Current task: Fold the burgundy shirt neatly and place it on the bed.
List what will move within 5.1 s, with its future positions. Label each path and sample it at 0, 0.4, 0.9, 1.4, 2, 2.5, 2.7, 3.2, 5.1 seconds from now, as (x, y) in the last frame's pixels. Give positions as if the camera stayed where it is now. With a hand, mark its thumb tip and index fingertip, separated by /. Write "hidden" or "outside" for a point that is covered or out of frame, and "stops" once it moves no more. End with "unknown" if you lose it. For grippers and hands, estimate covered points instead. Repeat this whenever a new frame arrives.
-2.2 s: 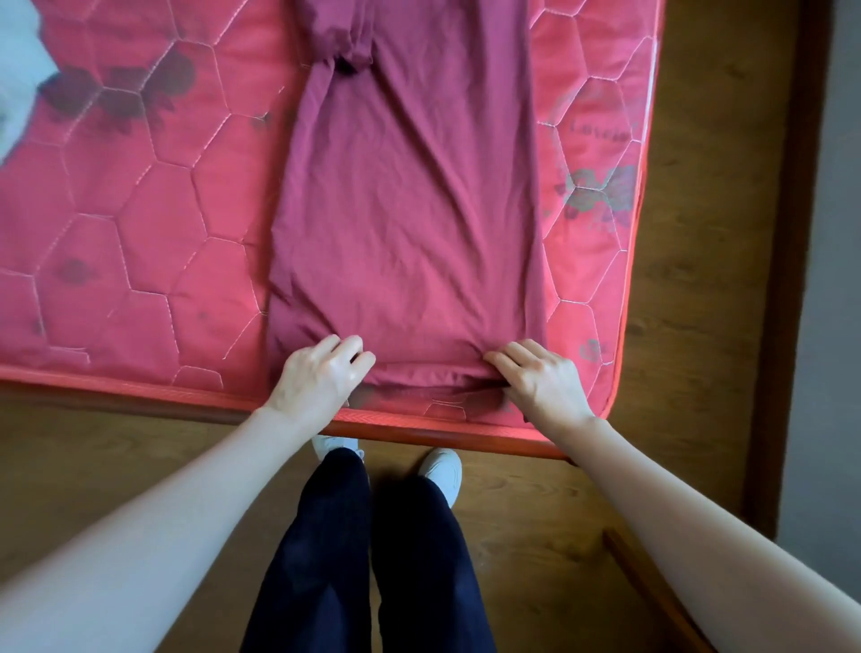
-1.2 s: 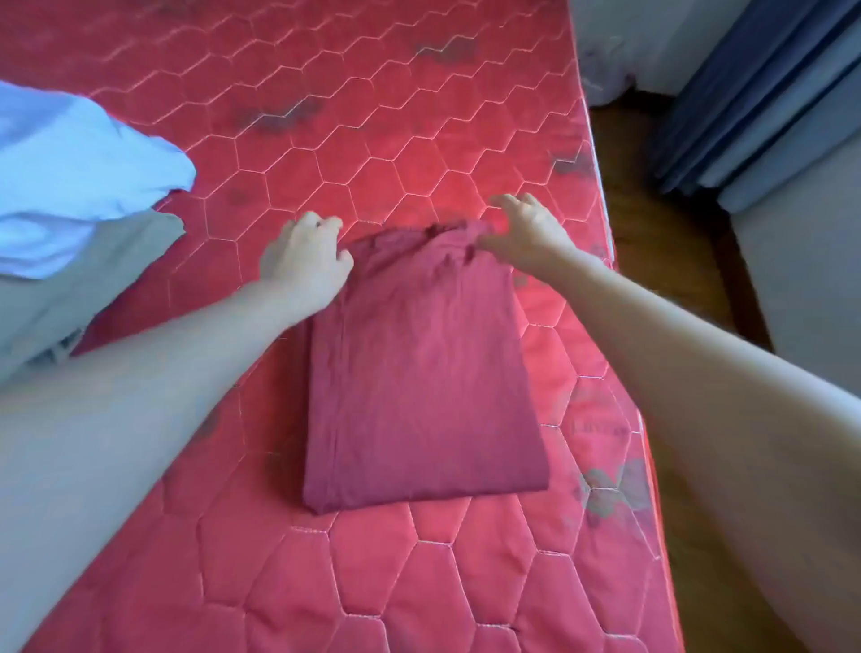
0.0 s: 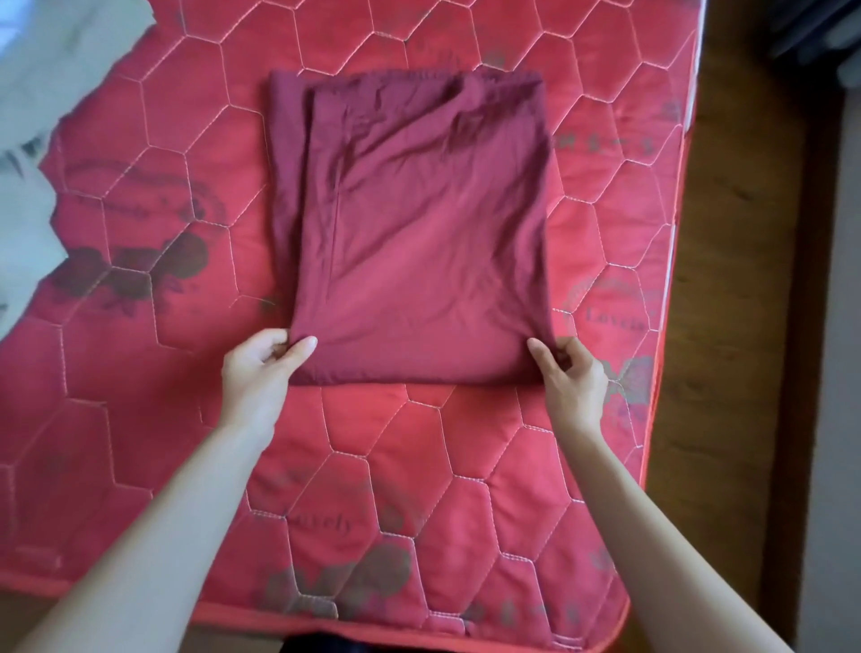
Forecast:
burgundy shirt: (417, 229) (413, 246) (418, 252) (412, 250) (408, 244) (409, 251) (410, 252) (423, 247) (413, 266)
left hand: (314, 344)/(306, 352) (335, 265)/(311, 256) (323, 108)/(308, 128) (308, 113)/(283, 127) (298, 166)/(277, 195) (300, 153)/(278, 151) (313, 144)/(290, 165) (315, 74)/(338, 87) unknown
right hand: (533, 341)/(544, 359) (515, 285)/(541, 266) (533, 141)/(541, 156) (513, 117)/(528, 138) (493, 195)/(521, 215) (491, 140)/(515, 157) (476, 116)/(501, 135) (562, 103)/(562, 107) (523, 397)/(501, 368)

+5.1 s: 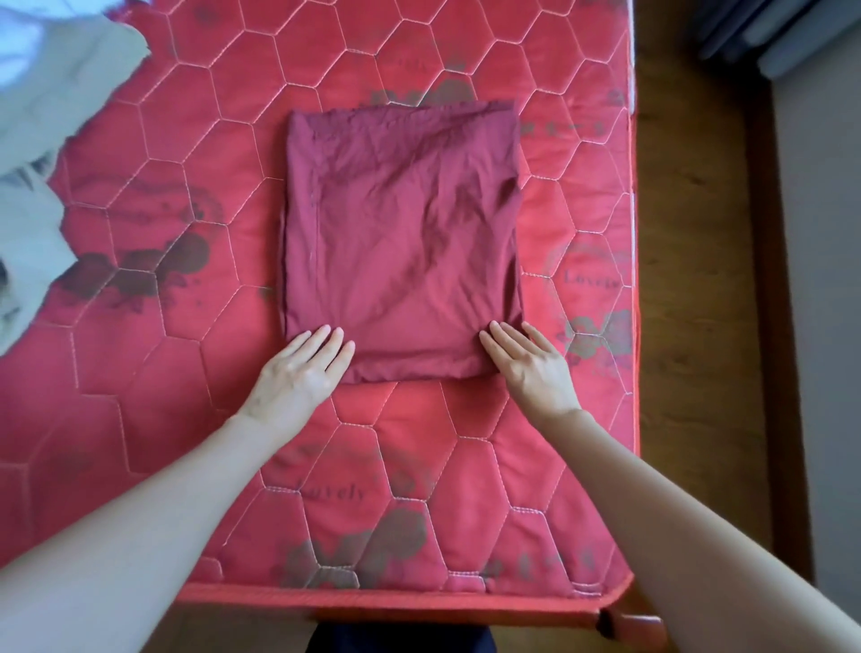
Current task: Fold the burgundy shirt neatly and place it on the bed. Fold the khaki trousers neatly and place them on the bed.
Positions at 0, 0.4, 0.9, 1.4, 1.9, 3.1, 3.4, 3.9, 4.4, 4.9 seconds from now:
burgundy shirt: (401, 242) (404, 266) (409, 299) (409, 299) (414, 295) (408, 301) (437, 262) (495, 177) stops

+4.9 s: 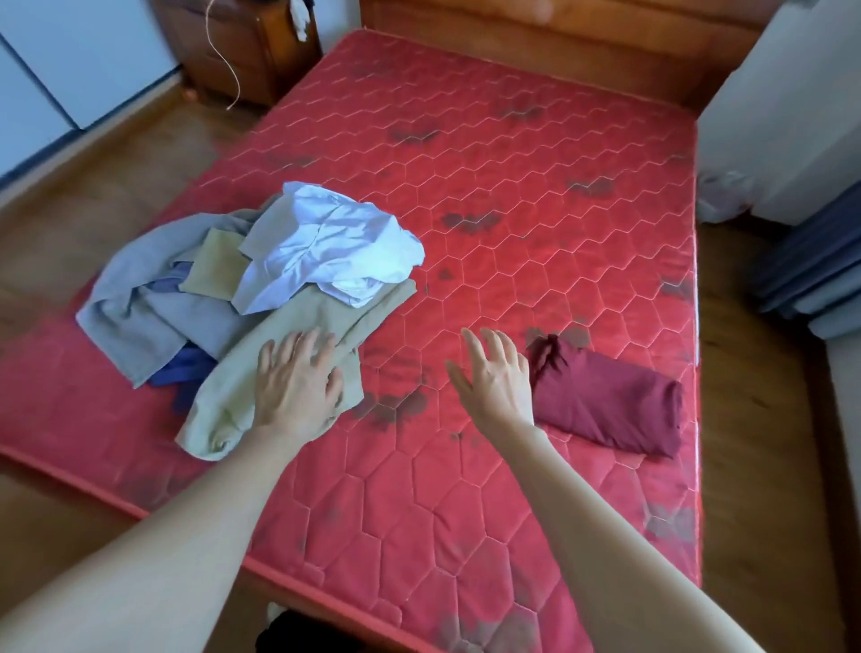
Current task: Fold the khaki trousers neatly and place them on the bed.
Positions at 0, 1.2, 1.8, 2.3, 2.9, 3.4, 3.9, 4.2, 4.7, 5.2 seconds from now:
khaki trousers: (276, 353) (282, 363) (317, 302) (506, 128) outside (722, 596) (839, 582) (775, 574) outside outside
left hand: (328, 377)/(325, 345) (187, 432)/(201, 424) (146, 212)/(126, 219) unknown
right hand: (451, 362)/(469, 333) (331, 402)/(316, 410) (434, 296)/(425, 288) unknown

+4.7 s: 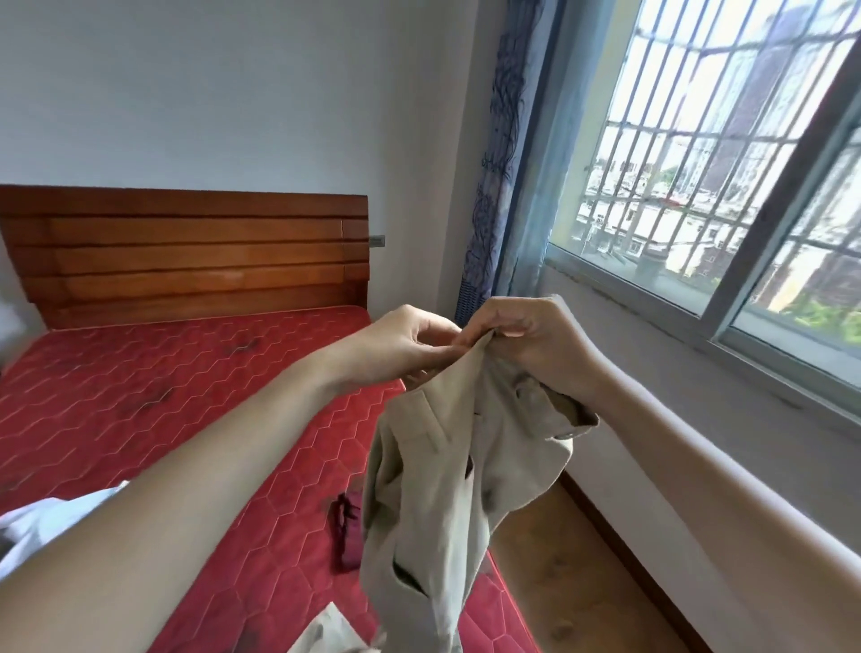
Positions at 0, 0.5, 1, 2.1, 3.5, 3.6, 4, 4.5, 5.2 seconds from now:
khaki trousers: (437, 485) (440, 497) (388, 464) (323, 497) (334, 429) (341, 430) (385, 422) (410, 409) (383, 456)
left hand: (485, 343)/(475, 357) (427, 344)/(429, 354) (240, 228)/(240, 261) (167, 356)/(179, 384) (137, 264)/(87, 269) (150, 275)/(88, 271) (158, 331)/(207, 340) (225, 349)/(197, 353) (222, 365)/(232, 357)
right hand: (488, 349)/(463, 341) (493, 362)/(489, 363) (550, 328)/(536, 327) (470, 336)/(461, 335) (521, 264)/(521, 252) (531, 249)/(527, 235) (525, 223)/(522, 203) (540, 211)/(536, 186) (487, 315)/(485, 312)

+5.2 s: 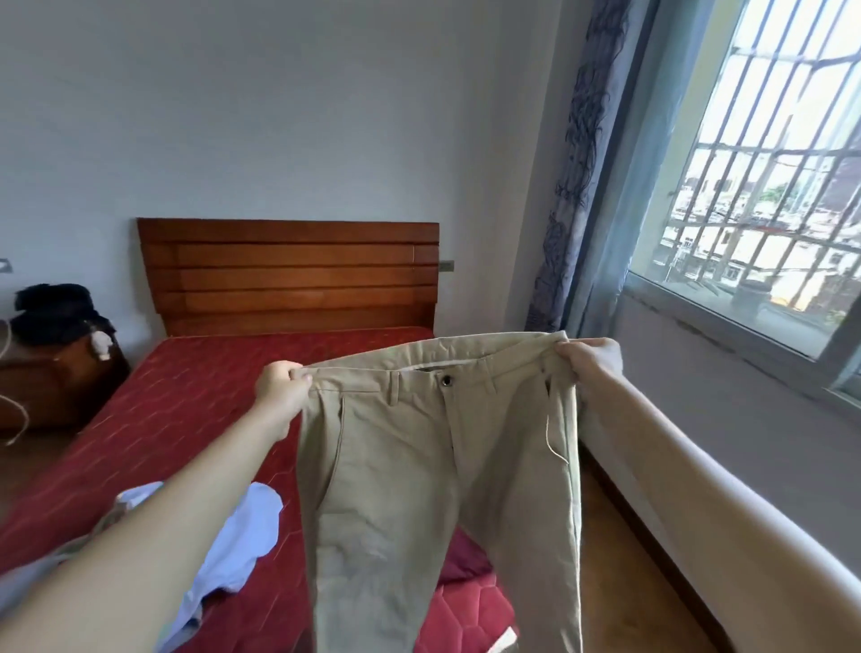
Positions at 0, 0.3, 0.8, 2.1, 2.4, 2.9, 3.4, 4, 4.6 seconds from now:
khaki trousers: (444, 485) (405, 500) (392, 527) outside (403, 586) (437, 575) (450, 589) (440, 503) (382, 353)
left hand: (305, 384)/(314, 377) (377, 393)/(380, 379) (371, 392)/(371, 376) (389, 615)/(381, 555) (395, 494)/(378, 462) (439, 470)/(430, 439) (446, 461)/(439, 455) (426, 368)/(420, 353) (338, 112)/(327, 100)
right hand: (556, 350)/(554, 347) (431, 377)/(434, 376) (410, 435)/(378, 404) (480, 591)/(470, 589) (466, 444)/(444, 440) (505, 434)/(493, 437) (531, 460)/(521, 456) (539, 406)/(550, 370) (493, 176)/(544, 78)

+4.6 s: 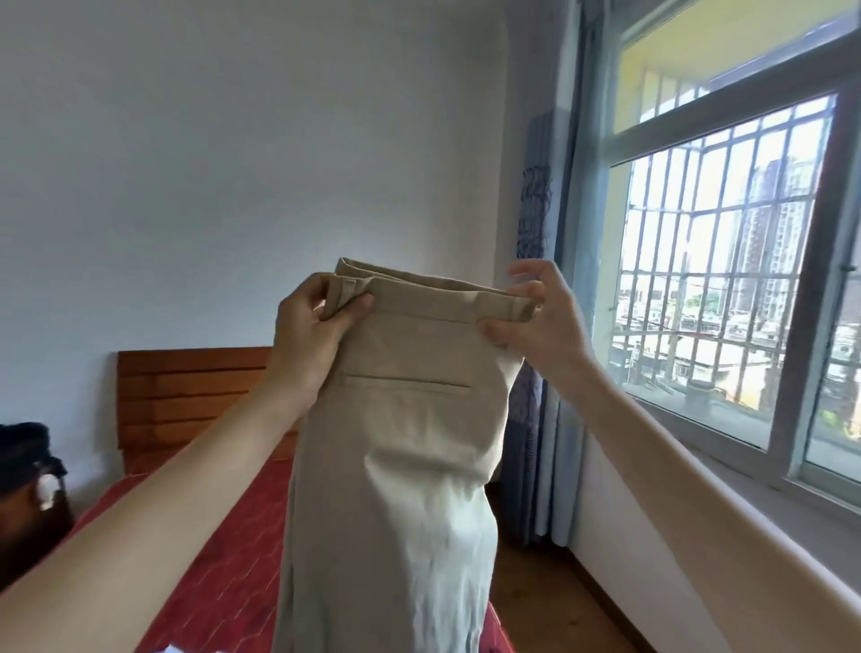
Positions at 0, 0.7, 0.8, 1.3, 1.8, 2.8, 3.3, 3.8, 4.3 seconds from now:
khaki trousers: (404, 464) (445, 486) (430, 540) (316, 556) (313, 614) outside outside outside outside
left hand: (372, 294)/(363, 287) (391, 441)/(381, 427) (376, 504)/(370, 490) (288, 526)/(283, 523) (279, 548)/(254, 544) outside outside outside/(287, 645) outside/(295, 640)
right hand: (476, 328)/(503, 273) (484, 432)/(486, 406) (465, 492)/(466, 469) (338, 511)/(342, 500) (321, 534)/(339, 521) (355, 642)/(357, 646) outside outside/(352, 644) (325, 638)/(322, 625)

